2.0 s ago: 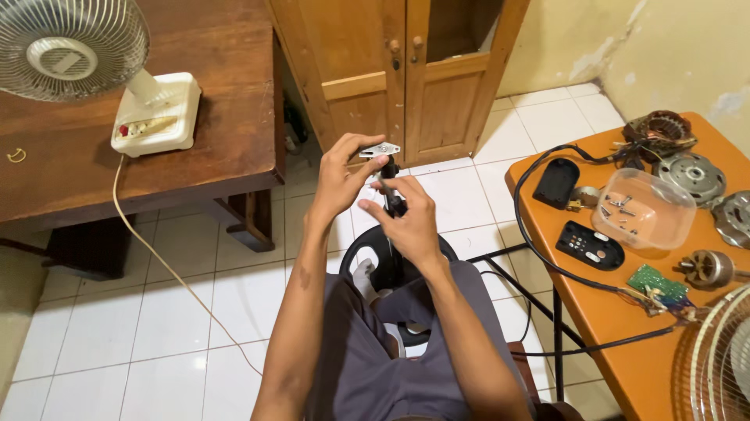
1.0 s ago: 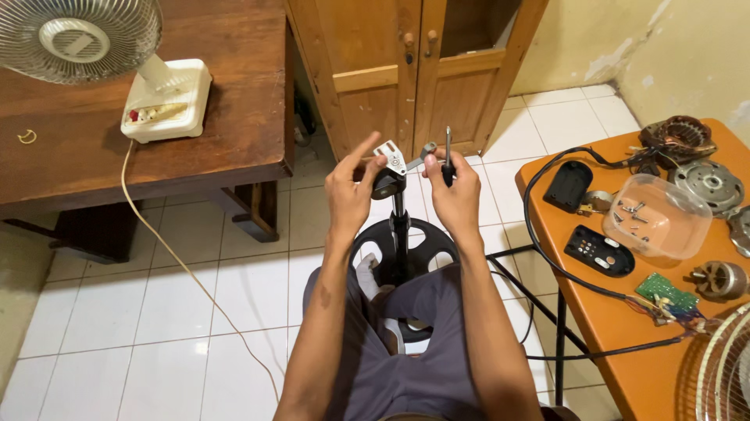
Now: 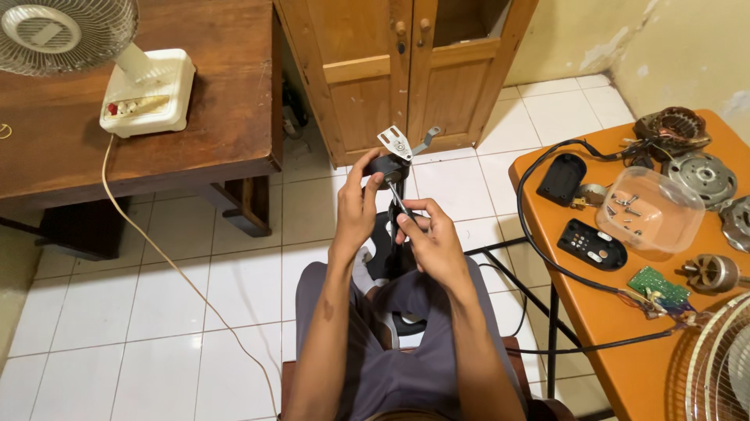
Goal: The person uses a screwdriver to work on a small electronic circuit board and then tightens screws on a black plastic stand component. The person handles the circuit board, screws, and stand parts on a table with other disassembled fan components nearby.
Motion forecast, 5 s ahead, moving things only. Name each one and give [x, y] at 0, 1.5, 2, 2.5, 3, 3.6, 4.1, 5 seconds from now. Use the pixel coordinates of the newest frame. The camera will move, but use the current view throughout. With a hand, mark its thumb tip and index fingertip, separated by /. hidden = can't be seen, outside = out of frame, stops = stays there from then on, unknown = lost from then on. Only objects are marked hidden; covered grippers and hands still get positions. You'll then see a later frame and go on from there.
black-handled screwdriver: [403, 209] [403, 199] [420, 217] [409, 203] [406, 203] [415, 211] stops
right hand: [401, 217]/[402, 207] [408, 206]/[396, 195] [416, 200]/[400, 203] [411, 206]/[398, 208] [413, 207]/[405, 195] [410, 212]/[419, 203] [408, 211]/[419, 203] [409, 204]/[414, 194]

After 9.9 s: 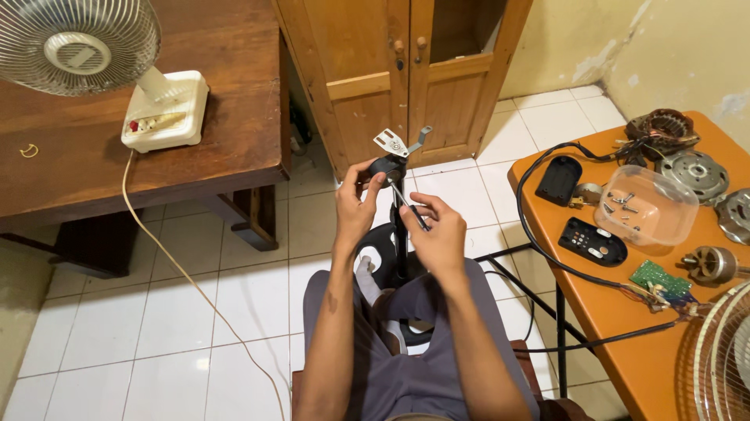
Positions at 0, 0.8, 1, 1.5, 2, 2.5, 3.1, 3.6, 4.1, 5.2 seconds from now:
black-handled screwdriver: [409, 206] [415, 203] [410, 204] [413, 205] [411, 206] [414, 213] [410, 210] [416, 223] [408, 209] [413, 202]
right hand: [405, 210]/[412, 196] [410, 204]/[410, 204] [403, 202]/[415, 194] [409, 203]/[417, 191] [405, 207]/[414, 196] [408, 217]/[416, 208] [403, 215]/[411, 205] [412, 207]/[405, 209] [410, 222]/[409, 198] [407, 199]/[417, 191]

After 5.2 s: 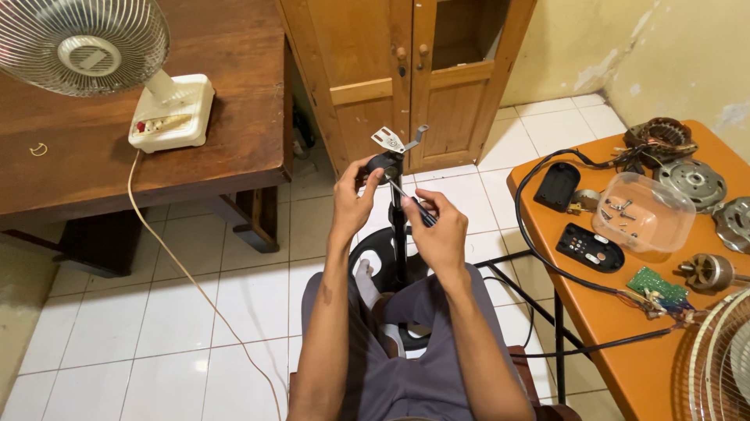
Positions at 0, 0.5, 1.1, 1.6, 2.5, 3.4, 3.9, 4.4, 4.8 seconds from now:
black-handled screwdriver: [412, 203] [411, 205] [412, 207] [412, 203] [425, 186] [422, 173] [423, 176] stops
left hand: [379, 171]/[375, 160] [380, 172]/[375, 161] [382, 172]/[378, 160] [382, 173]/[378, 160] [403, 187]/[382, 178] [407, 179]/[391, 172] [403, 179]/[390, 168] [400, 177]/[388, 164] [379, 174]/[387, 167]
right hand: [407, 201]/[417, 193] [406, 209]/[415, 198] [404, 209]/[414, 199] [406, 204]/[414, 195] [410, 189]/[411, 187] [410, 176]/[413, 175] [407, 179]/[410, 177] stops

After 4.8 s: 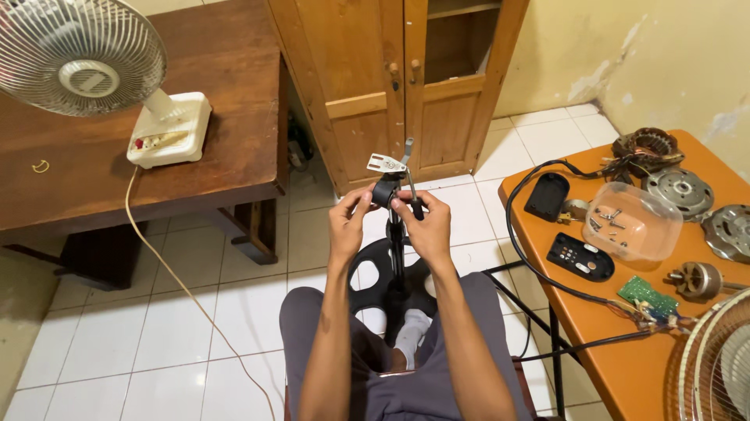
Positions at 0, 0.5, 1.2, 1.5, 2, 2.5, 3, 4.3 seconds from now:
black-handled screwdriver: [415, 199] [419, 200] [425, 199] [424, 197] [423, 194] [421, 196] [420, 197] [435, 199]
right hand: [394, 201]/[399, 194] [402, 201]/[404, 194] [408, 202]/[409, 196] [408, 200]/[406, 195] [407, 195]/[407, 190] [406, 200]/[406, 196] [405, 201]/[405, 195] [420, 199]/[419, 193]

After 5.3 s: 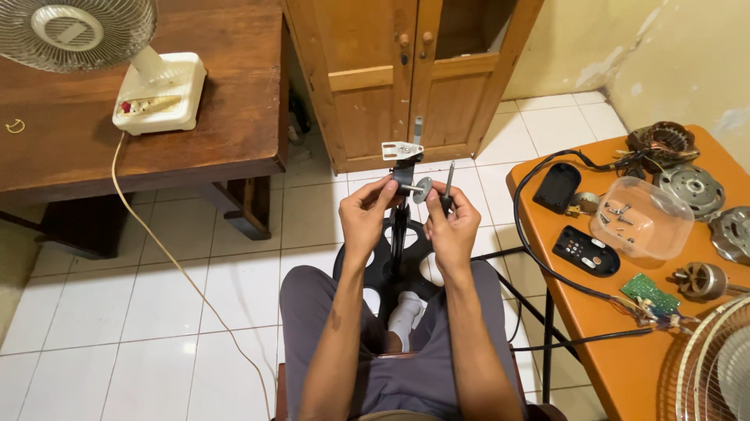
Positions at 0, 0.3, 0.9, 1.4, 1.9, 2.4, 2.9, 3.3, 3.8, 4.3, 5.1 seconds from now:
black-handled screwdriver: [448, 191] [446, 192] [469, 190] [556, 209] [648, 246] [665, 260] [664, 254] [657, 251] [665, 255] [649, 248] [633, 244]
long metal bolt: [412, 188] [410, 189] [431, 182] [519, 193] [618, 221] [638, 234] [638, 230] [626, 231] [641, 233] [628, 232] hidden
round gray metal washer: [422, 189] [420, 190] [444, 185] [518, 181] [603, 198] [619, 223] [639, 225] stops
left hand: [392, 185]/[393, 175] [385, 186]/[386, 176] [407, 182]/[408, 165] [502, 183]/[512, 176] [590, 193]/[594, 196] [606, 216]/[611, 212] [639, 220]/[642, 203] [641, 251]/[663, 228] [615, 232]/[636, 202] [611, 228]/[621, 217] [595, 238]/[577, 235]
right hand: [429, 192]/[428, 186] [426, 193]/[426, 186] [450, 188]/[448, 181] [537, 202]/[537, 197] [633, 236]/[633, 230] [651, 248]/[652, 243] [649, 242]/[650, 238] [639, 243]/[640, 237] [650, 244]/[657, 242] [634, 243]/[644, 239] [619, 236]/[622, 228]

